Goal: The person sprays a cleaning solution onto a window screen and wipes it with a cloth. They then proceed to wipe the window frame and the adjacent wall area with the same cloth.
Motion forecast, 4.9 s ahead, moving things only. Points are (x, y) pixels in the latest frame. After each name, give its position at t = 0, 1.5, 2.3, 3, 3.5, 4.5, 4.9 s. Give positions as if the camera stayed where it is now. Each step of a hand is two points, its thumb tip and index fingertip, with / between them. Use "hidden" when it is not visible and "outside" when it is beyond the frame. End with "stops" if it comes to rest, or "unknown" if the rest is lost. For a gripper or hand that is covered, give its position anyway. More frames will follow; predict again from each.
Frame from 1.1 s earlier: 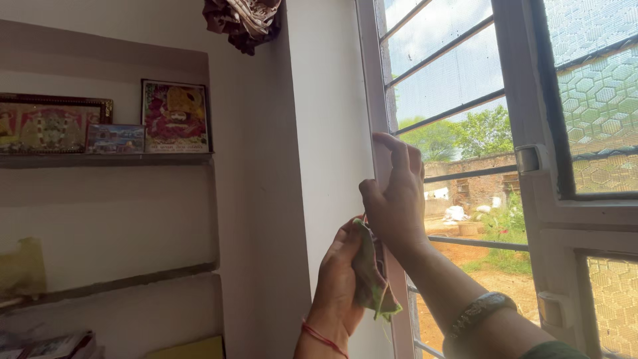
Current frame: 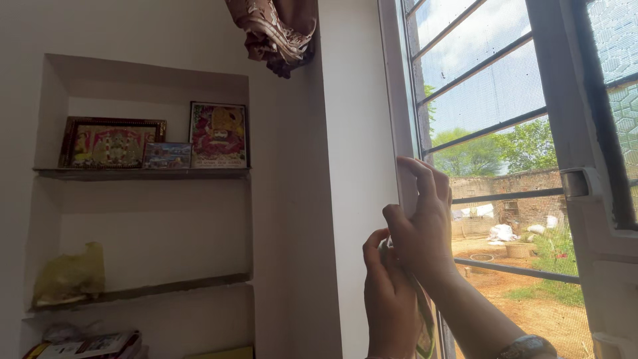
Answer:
green cleaning cloth: (419, 304) (417, 316) (419, 354) outside outside outside outside
hinged glass window panel with metal handle: (412, 239) (409, 253) (410, 265) (411, 279) (413, 282) (412, 291) (430, 294)
left hand: (395, 260)/(391, 237) (386, 257)/(390, 258) (400, 309)/(401, 294) (405, 327)/(392, 304) (410, 333)/(404, 321) outside outside/(434, 348)
right hand: (392, 208)/(403, 161) (386, 212)/(396, 170) (385, 227)/(397, 195) (380, 249)/(392, 214) (390, 256)/(395, 214) (391, 294)/(442, 241) (412, 299)/(437, 245)

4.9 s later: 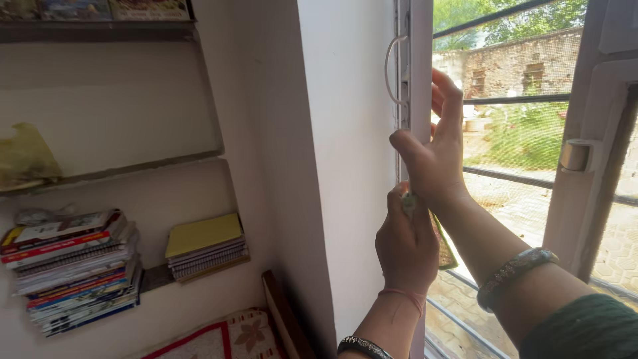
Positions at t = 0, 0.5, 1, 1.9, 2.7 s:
green cleaning cloth: (439, 239) (447, 277) (420, 282) (417, 244) (427, 208)
hinged glass window panel with metal handle: (417, 130) (427, 139) (427, 139) (430, 146) (437, 157)
left hand: (422, 198)/(413, 185) (437, 245)/(409, 216) (379, 238)/(372, 218) (424, 183)/(431, 194) (428, 82)/(437, 82)
right hand: (396, 137)/(431, 73) (415, 136)/(447, 73) (421, 137)/(445, 89) (428, 143)/(472, 83) (431, 136)/(456, 100)

